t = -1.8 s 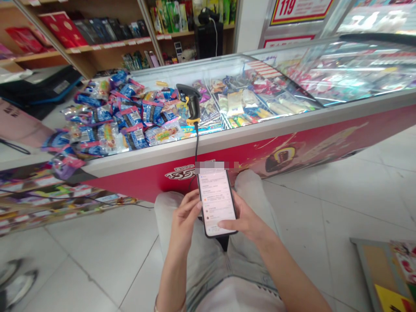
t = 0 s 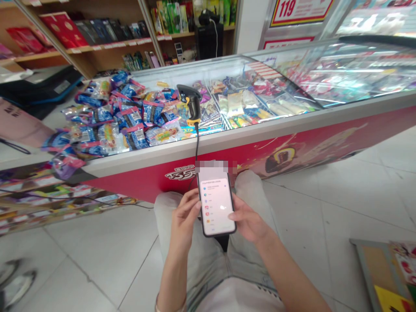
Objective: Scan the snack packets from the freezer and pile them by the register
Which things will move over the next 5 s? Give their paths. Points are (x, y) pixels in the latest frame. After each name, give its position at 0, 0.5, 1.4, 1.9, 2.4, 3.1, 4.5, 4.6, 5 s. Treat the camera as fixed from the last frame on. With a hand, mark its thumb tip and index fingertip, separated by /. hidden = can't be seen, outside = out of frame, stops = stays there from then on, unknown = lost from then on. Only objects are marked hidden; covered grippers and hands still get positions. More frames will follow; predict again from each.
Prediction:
left hand: (200, 202)/(205, 198) (202, 201)/(206, 196) (200, 202)/(205, 198) (203, 202)/(206, 198) (203, 203)/(207, 198) (205, 201)/(200, 181) (193, 207)/(192, 206) stops
right hand: (228, 217)/(216, 192) (213, 227)/(222, 177) (235, 230)/(218, 180) (219, 200)/(217, 179) (225, 197)/(216, 185) (228, 191)/(220, 186) (231, 191)/(223, 194) stops

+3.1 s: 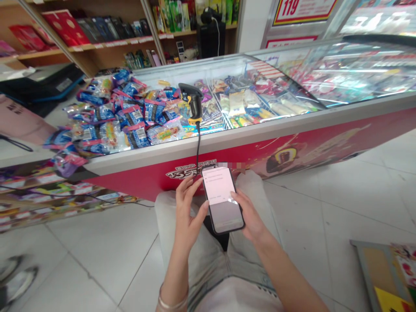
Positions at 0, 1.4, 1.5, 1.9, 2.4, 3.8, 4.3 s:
left hand: (206, 200)/(201, 180) (193, 206)/(192, 205) stops

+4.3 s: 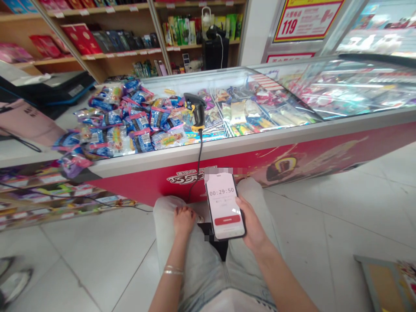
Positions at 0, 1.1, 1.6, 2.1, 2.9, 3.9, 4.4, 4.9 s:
black smartphone: (224, 205) (213, 189) (218, 195) (217, 204) (218, 210) (217, 217) (215, 210) (214, 205)
right hand: (234, 197)/(224, 192) (215, 225)/(215, 178) (219, 221)/(221, 182) (218, 223)/(218, 188) (216, 216)/(215, 193) (221, 219)/(214, 206) (224, 200)/(212, 191) (221, 217)/(207, 200)

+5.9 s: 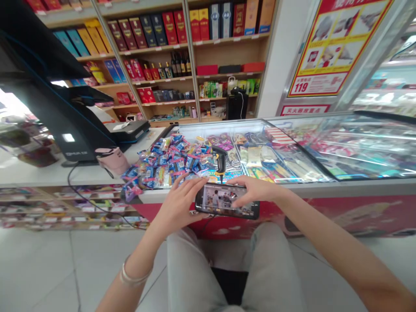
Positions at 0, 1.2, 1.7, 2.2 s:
black smartphone: (228, 200) (156, 132) (143, 131) (137, 139)
left hand: (205, 210)/(209, 178) (147, 140)/(141, 123) (134, 137)/(132, 128) (130, 141)/(127, 135)
right hand: (231, 207)/(220, 190) (234, 141)/(234, 146) (234, 145)/(232, 149) (234, 145)/(233, 149)

